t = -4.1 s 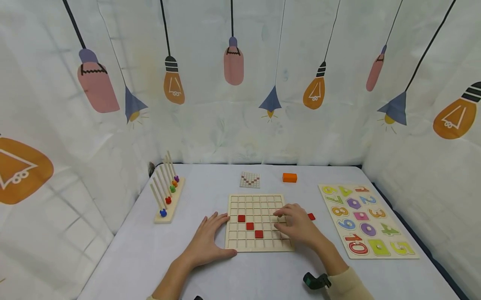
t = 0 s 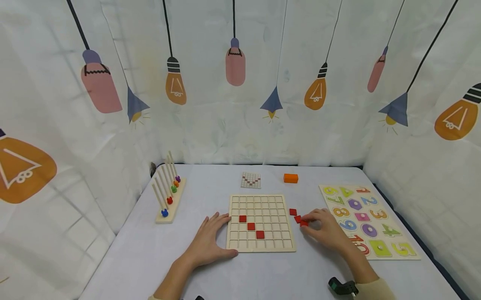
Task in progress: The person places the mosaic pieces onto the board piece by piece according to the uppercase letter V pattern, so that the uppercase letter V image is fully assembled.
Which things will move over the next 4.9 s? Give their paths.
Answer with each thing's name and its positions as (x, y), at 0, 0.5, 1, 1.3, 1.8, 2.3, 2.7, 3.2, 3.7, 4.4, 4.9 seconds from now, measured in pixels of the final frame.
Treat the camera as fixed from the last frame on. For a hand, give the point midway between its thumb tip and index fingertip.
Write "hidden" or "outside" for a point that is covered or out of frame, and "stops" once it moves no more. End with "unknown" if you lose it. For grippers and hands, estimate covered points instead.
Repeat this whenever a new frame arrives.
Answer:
red square mosaic tile: (304, 223) (297, 221) (289, 220) (284, 219) (277, 217) (266, 214) (258, 213) (251, 211) (243, 209) (237, 210) (235, 210)
right hand: (295, 226) (288, 225) (280, 223) (275, 222) (267, 219) (257, 217) (249, 216) (240, 215) (233, 213) (226, 213) (224, 214)

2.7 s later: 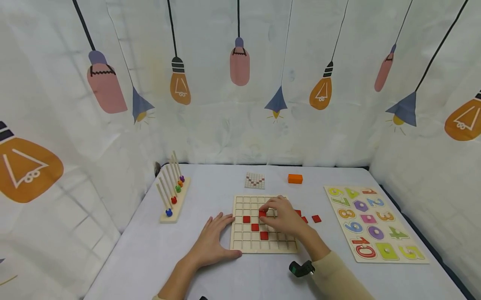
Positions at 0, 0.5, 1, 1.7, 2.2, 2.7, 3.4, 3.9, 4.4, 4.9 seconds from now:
red square mosaic tile: (262, 214) (255, 211) (247, 210) (241, 210) stops
right hand: (252, 217) (244, 215) (237, 213) (230, 214) (228, 214) (228, 214) (237, 214) (247, 215) (255, 217) (263, 217)

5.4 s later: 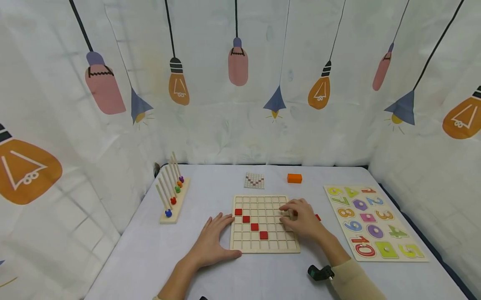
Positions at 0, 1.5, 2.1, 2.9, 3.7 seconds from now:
right hand: (273, 218) (293, 221) (295, 224) (295, 223) (287, 222)

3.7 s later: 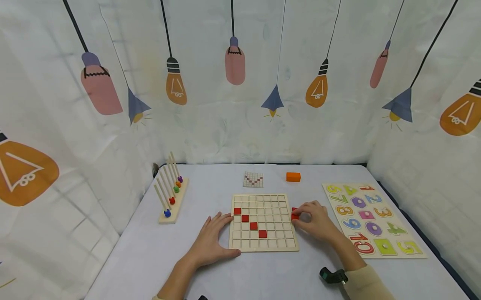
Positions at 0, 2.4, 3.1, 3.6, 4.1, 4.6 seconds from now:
red square mosaic tile: (295, 217) (272, 224) stops
right hand: (285, 221) (261, 228) (260, 229) (262, 227) (268, 223) (275, 219)

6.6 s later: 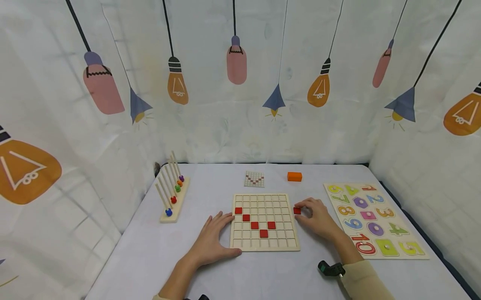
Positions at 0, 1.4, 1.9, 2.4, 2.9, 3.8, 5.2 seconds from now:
red square mosaic tile: (297, 211) (297, 209) (294, 210) (289, 211) (284, 213) (278, 216) (278, 217)
right hand: (289, 214) (288, 213) (285, 214) (279, 216) (274, 218) stops

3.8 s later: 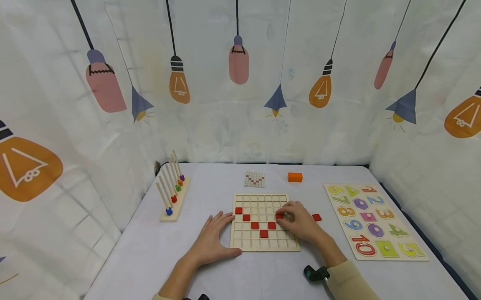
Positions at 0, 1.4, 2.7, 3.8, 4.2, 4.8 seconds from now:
right hand: (269, 221) (271, 220) (291, 218) (302, 219) (303, 219) (308, 221)

